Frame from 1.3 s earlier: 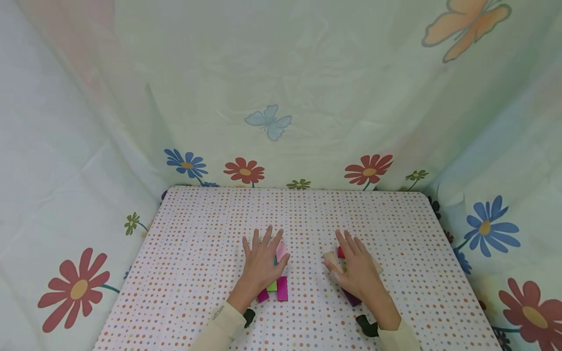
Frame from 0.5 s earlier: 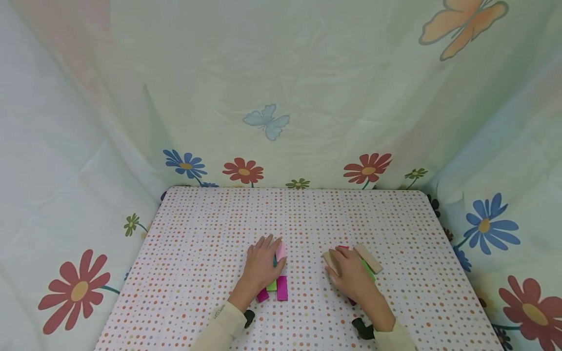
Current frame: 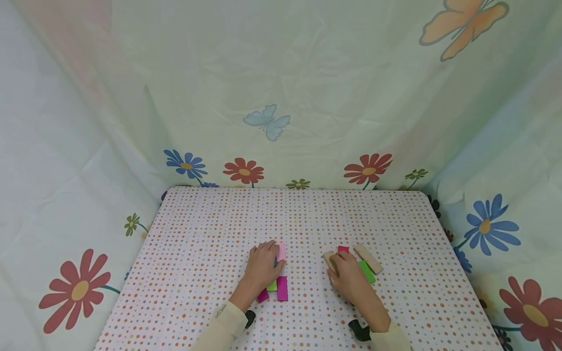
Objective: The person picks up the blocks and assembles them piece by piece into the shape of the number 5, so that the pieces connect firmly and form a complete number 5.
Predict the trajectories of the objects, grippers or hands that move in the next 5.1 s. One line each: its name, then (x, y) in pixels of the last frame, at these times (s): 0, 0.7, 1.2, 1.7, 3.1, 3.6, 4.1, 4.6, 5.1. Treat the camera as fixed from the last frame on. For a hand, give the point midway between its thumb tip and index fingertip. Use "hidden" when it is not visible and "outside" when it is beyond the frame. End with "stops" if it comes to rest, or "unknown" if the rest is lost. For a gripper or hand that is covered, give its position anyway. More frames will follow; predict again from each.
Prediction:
light pink rectangular block: (281, 251) (281, 251) (283, 250) (285, 250) (289, 250) (290, 251) (291, 250) stops
long natural wooden block: (331, 262) (332, 262) (330, 261) (329, 260) (321, 254) (320, 254) (316, 249) (313, 248) (312, 246)
left hand: (294, 254) (294, 256) (296, 256) (299, 255) (303, 255) (302, 255) (303, 253) stops
right hand: (343, 264) (344, 267) (343, 265) (342, 263) (337, 261) (340, 263) (336, 257) (333, 252) (333, 249)

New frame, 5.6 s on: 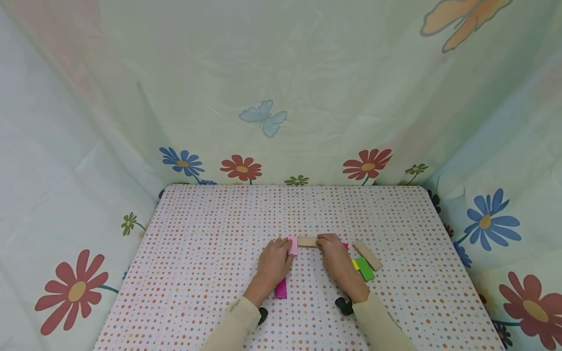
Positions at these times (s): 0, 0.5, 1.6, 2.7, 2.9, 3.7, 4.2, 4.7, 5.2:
long natural wooden block: (367, 255) (367, 255) (367, 255) (367, 254) (367, 254) (363, 250) (333, 260) (317, 268) (317, 270)
turquoise rectangular block: hidden hidden (271, 260) (271, 259) (271, 258) (274, 255) (291, 265) (293, 270) (292, 270)
left hand: (305, 248) (304, 247) (284, 260) (284, 261) (284, 262) (288, 258) (303, 267) (306, 272) (304, 275)
right hand: (332, 245) (331, 245) (367, 266) (381, 254) (381, 253) (377, 252) (350, 264) (331, 272) (335, 274)

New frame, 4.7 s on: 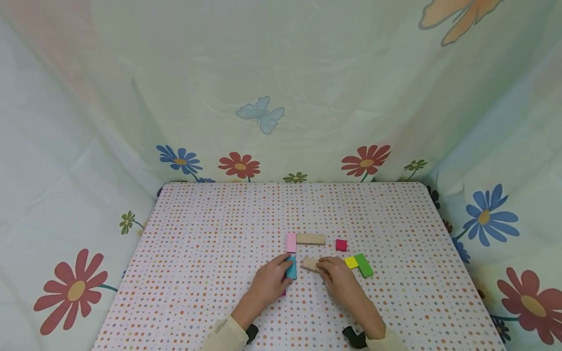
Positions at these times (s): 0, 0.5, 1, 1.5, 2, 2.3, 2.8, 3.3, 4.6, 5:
left hand: (305, 270) (303, 272) (304, 272) (304, 267) (305, 267) (305, 267) (304, 267) (304, 266) (321, 258) (323, 262)
right hand: (330, 269) (334, 271) (334, 272) (332, 267) (330, 264) (329, 264) (328, 264) (328, 263) (352, 247) (348, 243)

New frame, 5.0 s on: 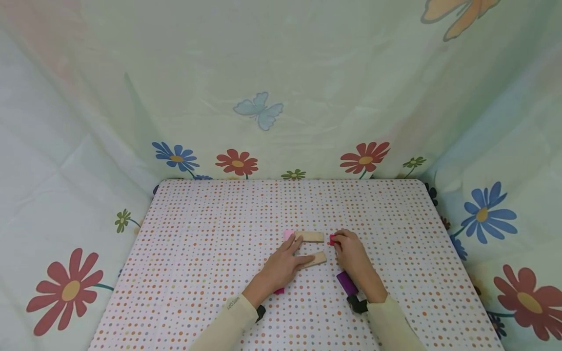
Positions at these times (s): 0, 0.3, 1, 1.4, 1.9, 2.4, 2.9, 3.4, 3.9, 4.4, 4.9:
yellow square block: hidden hidden hidden hidden (347, 259) (347, 262) (345, 262) (340, 258) (337, 255) (333, 253) (331, 254)
right hand: (347, 241) (342, 240) (340, 238) (351, 243) (358, 258) (360, 263) (359, 263) (354, 258) (350, 256) (346, 254) (342, 255)

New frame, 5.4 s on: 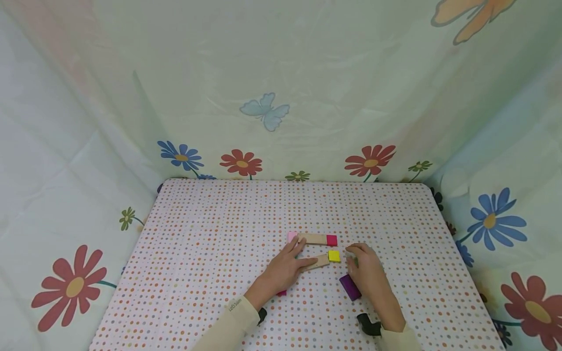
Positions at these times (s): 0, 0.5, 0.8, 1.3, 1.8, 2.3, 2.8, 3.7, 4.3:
dark purple rectangular block: (350, 288) (350, 288) (350, 288) (350, 288) (350, 286) (349, 288) (344, 285) (337, 276) (337, 275)
right hand: (360, 254) (372, 262) (372, 262) (366, 266) (357, 285) (357, 290) (353, 285) (347, 276) (348, 274)

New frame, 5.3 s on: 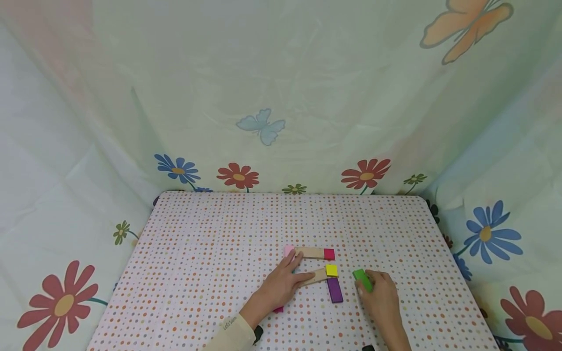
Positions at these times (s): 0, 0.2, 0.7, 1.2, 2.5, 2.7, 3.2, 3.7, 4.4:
green rectangular block: (364, 281) (362, 281) (359, 279) (320, 300) (313, 305) stops
right hand: (375, 277) (374, 278) (370, 277) (327, 302) (346, 279) (350, 277) (346, 278) stops

